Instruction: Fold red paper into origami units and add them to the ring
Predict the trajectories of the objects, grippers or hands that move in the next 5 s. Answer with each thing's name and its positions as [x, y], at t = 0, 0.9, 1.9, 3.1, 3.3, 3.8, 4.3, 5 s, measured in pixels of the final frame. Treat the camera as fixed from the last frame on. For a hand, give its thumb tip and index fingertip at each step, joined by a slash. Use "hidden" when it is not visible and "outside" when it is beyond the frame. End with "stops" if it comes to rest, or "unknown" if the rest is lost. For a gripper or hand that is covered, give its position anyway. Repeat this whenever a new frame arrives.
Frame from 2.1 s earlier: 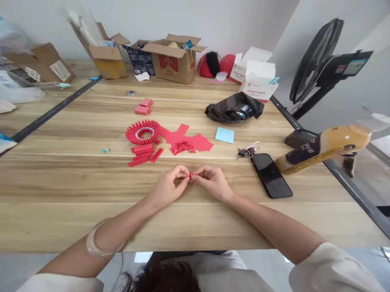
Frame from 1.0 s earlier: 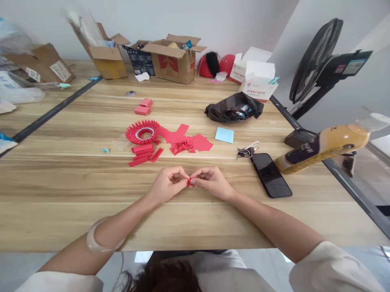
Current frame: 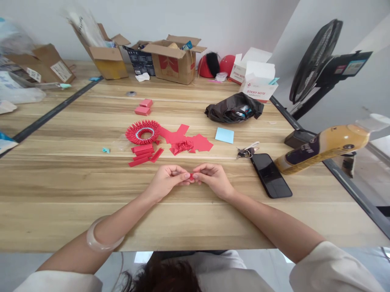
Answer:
left hand: [191, 177]/[190, 176] [191, 178]/[191, 175] [187, 178]/[193, 179] [190, 181]/[194, 184] [190, 182]/[194, 183] [190, 183]/[195, 183] [189, 182]/[194, 185] [190, 181]/[194, 177]
right hand: [194, 177]/[193, 173] [194, 175]/[195, 178] stops

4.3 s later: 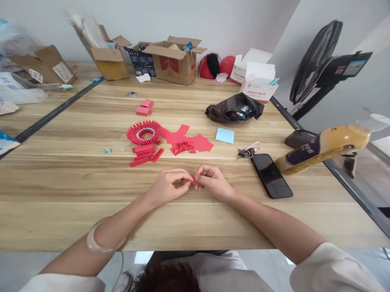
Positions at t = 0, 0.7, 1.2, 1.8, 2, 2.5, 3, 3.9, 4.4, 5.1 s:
small red folded paper unit: [194, 182] [193, 179] [193, 180] [192, 179] [191, 177] [191, 175] stops
left hand: [190, 182]/[195, 185] [191, 182]/[195, 178] [192, 182]/[193, 184] [193, 181]/[191, 180] [192, 179]/[188, 179] [193, 180]/[191, 178] [191, 178]/[191, 176] [191, 179]/[186, 179] stops

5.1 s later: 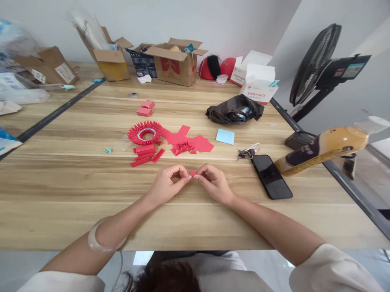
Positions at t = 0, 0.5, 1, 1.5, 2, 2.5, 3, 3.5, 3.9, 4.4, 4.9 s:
small red folded paper unit: [193, 174] [192, 174] [194, 172] [183, 172] [173, 173] [173, 173] [173, 173] hidden hidden hidden hidden
red paper strip: [158, 156] [158, 156] [158, 156] [158, 156] [159, 155] [161, 156] [179, 158] [190, 176] [189, 173] [192, 173] [192, 176]
left hand: [191, 178]/[186, 181] [191, 178]/[188, 182] [192, 192]/[196, 197] [177, 168]/[179, 170] [160, 158]/[159, 158] [162, 160]/[159, 156] [177, 160]/[178, 162] [194, 182]/[189, 186] [192, 178]/[191, 181] [189, 175]/[190, 174] [190, 177]/[190, 180]
right hand: [195, 177]/[198, 179] [196, 177]/[198, 180] [195, 176]/[199, 178] [199, 170]/[195, 169] [200, 171]/[195, 169] [199, 171]/[195, 170] [197, 173]/[192, 171] [195, 177]/[193, 181] [194, 177]/[193, 180] [194, 178]/[192, 173] [194, 177]/[193, 179]

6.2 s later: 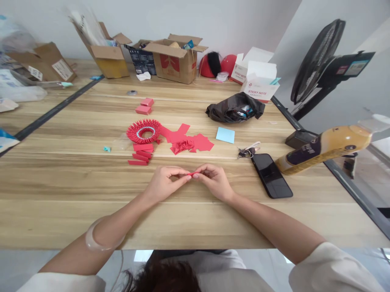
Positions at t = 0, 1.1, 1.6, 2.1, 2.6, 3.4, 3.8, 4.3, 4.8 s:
red paper strip: [192, 174] [192, 175] [192, 174] [192, 173] [191, 178] [188, 177] [188, 178] [185, 180] [185, 180]
right hand: [194, 176]/[195, 176] [194, 178]/[196, 178] [195, 176]/[196, 175] [195, 176]/[194, 174] [194, 179]/[194, 178] [190, 186]/[187, 176] [197, 175]/[196, 174] [197, 180]/[191, 180] [197, 184]/[189, 184]

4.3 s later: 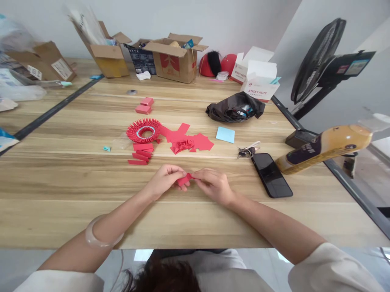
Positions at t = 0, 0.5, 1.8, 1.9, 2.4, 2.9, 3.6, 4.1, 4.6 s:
left hand: [188, 174]/[189, 182] [188, 174]/[189, 181] [191, 176]/[189, 184] [191, 177]/[189, 183] [190, 180]/[188, 185] [189, 173]/[188, 181] [191, 173]/[188, 179] [192, 179]/[188, 184] [194, 180]/[189, 185]
right hand: [197, 180]/[191, 180] [197, 183]/[189, 183] [192, 180]/[188, 181] [192, 179]/[189, 182] [195, 174]/[193, 179] [189, 186]/[189, 183] [195, 178]/[190, 177] [195, 174]/[197, 177] [193, 174]/[197, 178]

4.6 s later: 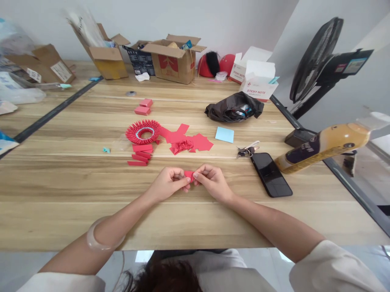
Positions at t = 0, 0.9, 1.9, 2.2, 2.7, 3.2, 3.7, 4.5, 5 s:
left hand: [193, 180]/[188, 186] [194, 183]/[191, 188] [194, 178]/[192, 187] [192, 182]/[190, 188] [196, 181]/[192, 187] [197, 182]/[194, 189] [194, 179]/[191, 186] [186, 179]/[182, 185] [188, 178]/[191, 178]

